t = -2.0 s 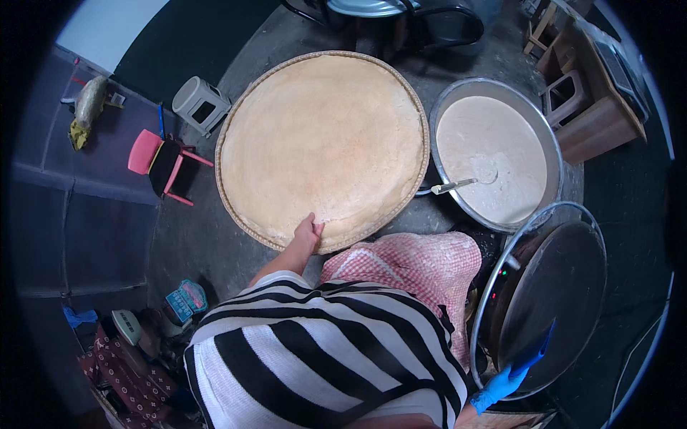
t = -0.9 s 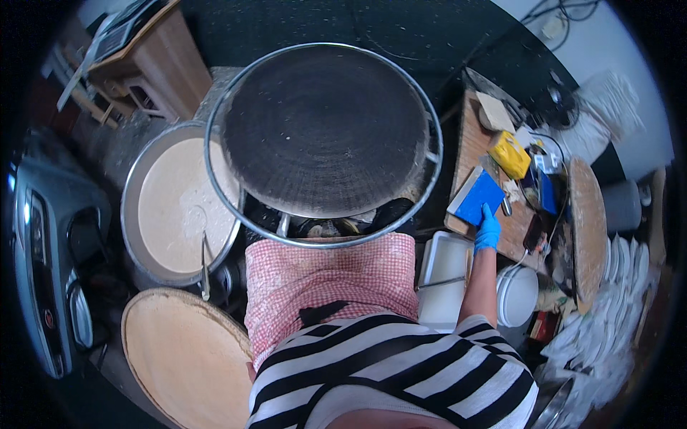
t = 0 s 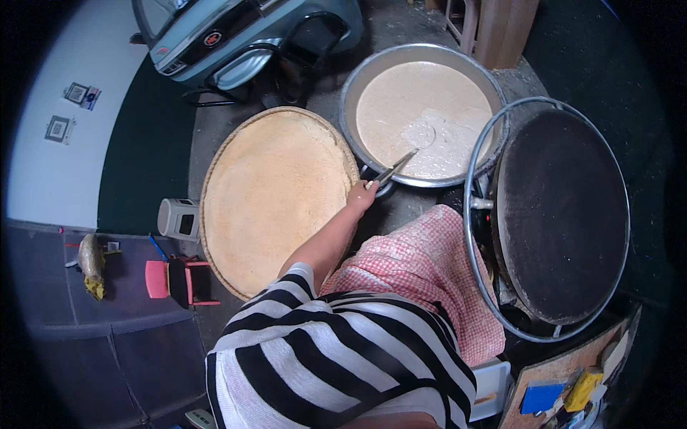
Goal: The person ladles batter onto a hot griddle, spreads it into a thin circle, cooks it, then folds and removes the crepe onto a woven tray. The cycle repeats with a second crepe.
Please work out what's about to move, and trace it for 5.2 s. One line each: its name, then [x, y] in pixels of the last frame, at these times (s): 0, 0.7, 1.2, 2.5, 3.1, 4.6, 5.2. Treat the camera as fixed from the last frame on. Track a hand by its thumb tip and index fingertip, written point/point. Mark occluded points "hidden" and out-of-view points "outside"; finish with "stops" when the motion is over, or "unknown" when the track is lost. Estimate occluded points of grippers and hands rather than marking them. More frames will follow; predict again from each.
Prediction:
long metal ladle: [403, 163] [400, 164] [427, 172] [433, 169] [422, 161] [527, 159] [515, 137]
T-shaped wooden spreader with metal handle: [485, 399] [485, 399] [485, 399] [485, 399] [485, 399] [624, 311] [583, 157]
left hand: [375, 183]/[367, 184] [383, 186]/[379, 190] [416, 196]/[411, 189] [411, 181]/[420, 187] [395, 169]/[406, 177] [471, 191]/[482, 173] [472, 163]/[490, 169]
right hand: [498, 357]/[499, 354] [484, 371]/[481, 369] [471, 385]/[465, 383] [449, 406]/[439, 403] [452, 408]/[441, 405] [575, 322]/[579, 320] [569, 177]/[577, 164]

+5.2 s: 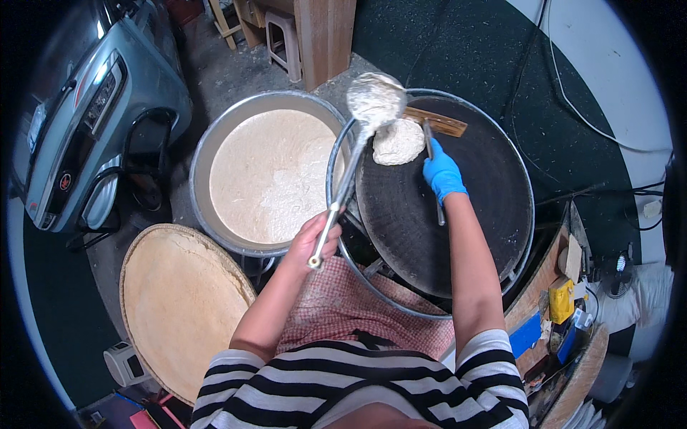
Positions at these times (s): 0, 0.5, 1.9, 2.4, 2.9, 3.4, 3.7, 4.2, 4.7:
long metal ladle: [350, 172] [277, 238] stops
T-shaped wooden spreader with metal handle: [430, 148] [424, 187] [430, 227] [425, 215] [417, 217] [415, 224] [421, 217] [411, 214] [414, 226]
left hand: [321, 216]/[342, 208] [270, 265]/[276, 268] [344, 228]/[344, 234] [364, 265]/[365, 271] [343, 229]/[343, 235] [354, 254]/[351, 257] [344, 225]/[344, 232] [359, 262]/[356, 265] [338, 230]/[341, 239]
right hand: [429, 160]/[433, 142] [429, 203]/[430, 180] [438, 250]/[438, 222] [430, 236]/[432, 210] [424, 241]/[425, 215] [424, 254]/[423, 225] [428, 239]/[430, 213] [422, 244]/[422, 216] [426, 256]/[425, 227]

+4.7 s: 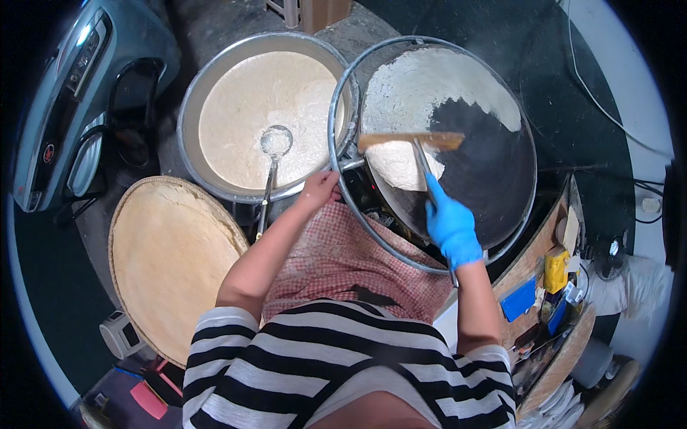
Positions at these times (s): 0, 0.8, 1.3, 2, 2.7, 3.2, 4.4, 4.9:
T-shaped wooden spreader with metal handle: [425, 171] [421, 162] [436, 184] [429, 157] [446, 189] [446, 172] [418, 114] [468, 123]
left hand: [337, 174]/[340, 183] [336, 165]/[337, 170] [351, 196]/[349, 202] [356, 209]/[356, 209] [342, 198]/[347, 202] [342, 175]/[343, 182] [350, 208]/[350, 212] [329, 167]/[332, 173]
right hand: [432, 205]/[432, 175] [428, 196]/[428, 168] [440, 218]/[441, 187] [436, 186]/[436, 158] [448, 216]/[450, 184] [450, 196]/[451, 167] [443, 139]/[436, 120] [493, 144]/[486, 126]

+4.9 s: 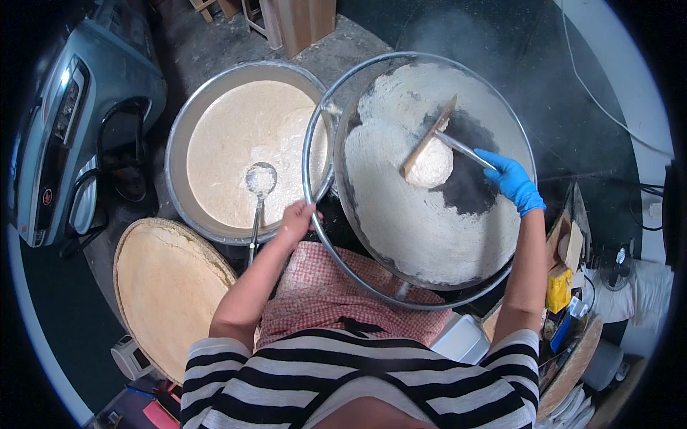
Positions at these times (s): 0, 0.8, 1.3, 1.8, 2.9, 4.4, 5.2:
T-shaped wooden spreader with metal handle: [456, 147] [465, 181] [463, 177] [444, 171] [473, 197] [439, 258] [330, 170]
left hand: [313, 204]/[317, 210] [315, 270]/[301, 245] [349, 270]/[348, 265] [313, 198]/[316, 201] [330, 247]/[334, 249] [325, 222]/[331, 231] [339, 241]/[340, 248]
right hand: [485, 169]/[477, 149] [477, 207]/[477, 186] [472, 206]/[473, 184] [459, 205]/[460, 184] [486, 220]/[484, 199] [440, 298]/[450, 274] [367, 183]/[370, 181]

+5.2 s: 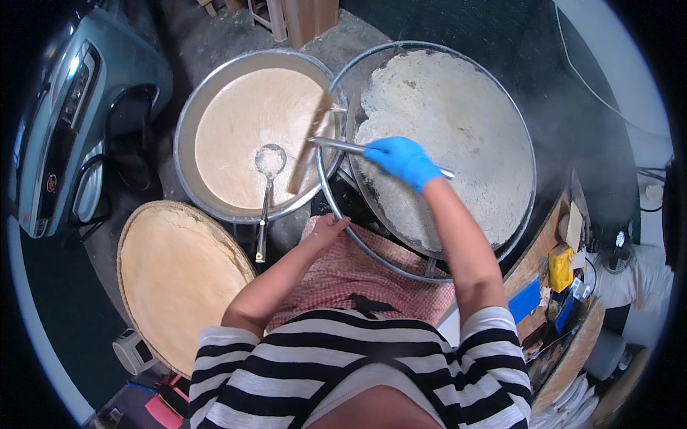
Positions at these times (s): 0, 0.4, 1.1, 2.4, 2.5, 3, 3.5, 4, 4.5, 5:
blue plastic scraper: [524, 300] [524, 300] [523, 295] [507, 281] [499, 262] [488, 261] [446, 296] [454, 266] [429, 277] [417, 270]
T-shaped wooden spreader with metal handle: [341, 146] [409, 206] [378, 206] [370, 221] [370, 221] [367, 215] [379, 207] [391, 222] [356, 213] [351, 208]
left hand: [349, 218]/[349, 226] [372, 252]/[370, 256] [382, 232]/[385, 226] [358, 224]/[369, 246] [358, 223]/[369, 245] [353, 221]/[366, 242] [370, 218]/[377, 234] [381, 232]/[390, 248] [342, 230]/[360, 244] [336, 227]/[355, 240]
right hand: [377, 157]/[379, 157] [425, 240]/[426, 228] [518, 304]/[526, 312] [501, 283]/[507, 269] [490, 273]/[496, 259] [479, 268]/[483, 253] [453, 294]/[448, 271] [464, 267]/[457, 243] [426, 265]/[420, 252] [420, 269]/[410, 245]

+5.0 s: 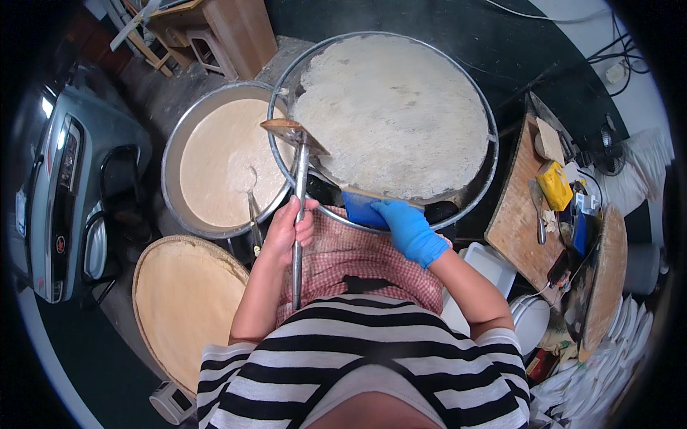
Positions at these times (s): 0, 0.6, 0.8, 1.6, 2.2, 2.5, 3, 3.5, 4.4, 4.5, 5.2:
blue plastic scraper: [376, 210] [475, 154] [454, 190] [405, 132] [445, 123] [415, 147] [468, 173] [385, 218] [424, 198] [427, 203] [430, 220]
T-shaped wooden spreader with metal handle: [302, 177] [286, 183] [296, 179] [295, 181] [295, 182] [301, 175] [297, 178] [293, 181] [279, 185] stops
left hand: [293, 196]/[315, 205] [280, 201]/[300, 207] [290, 197]/[309, 203] unknown
right hand: [395, 223]/[377, 203] [484, 176]/[479, 157] [462, 205]/[458, 190] [405, 155]/[405, 153] [452, 141]/[449, 132] [419, 163]/[412, 147] [467, 198]/[465, 175] [396, 234]/[385, 212] [437, 199]/[430, 194] [437, 203]/[431, 198] [439, 224]/[430, 213]

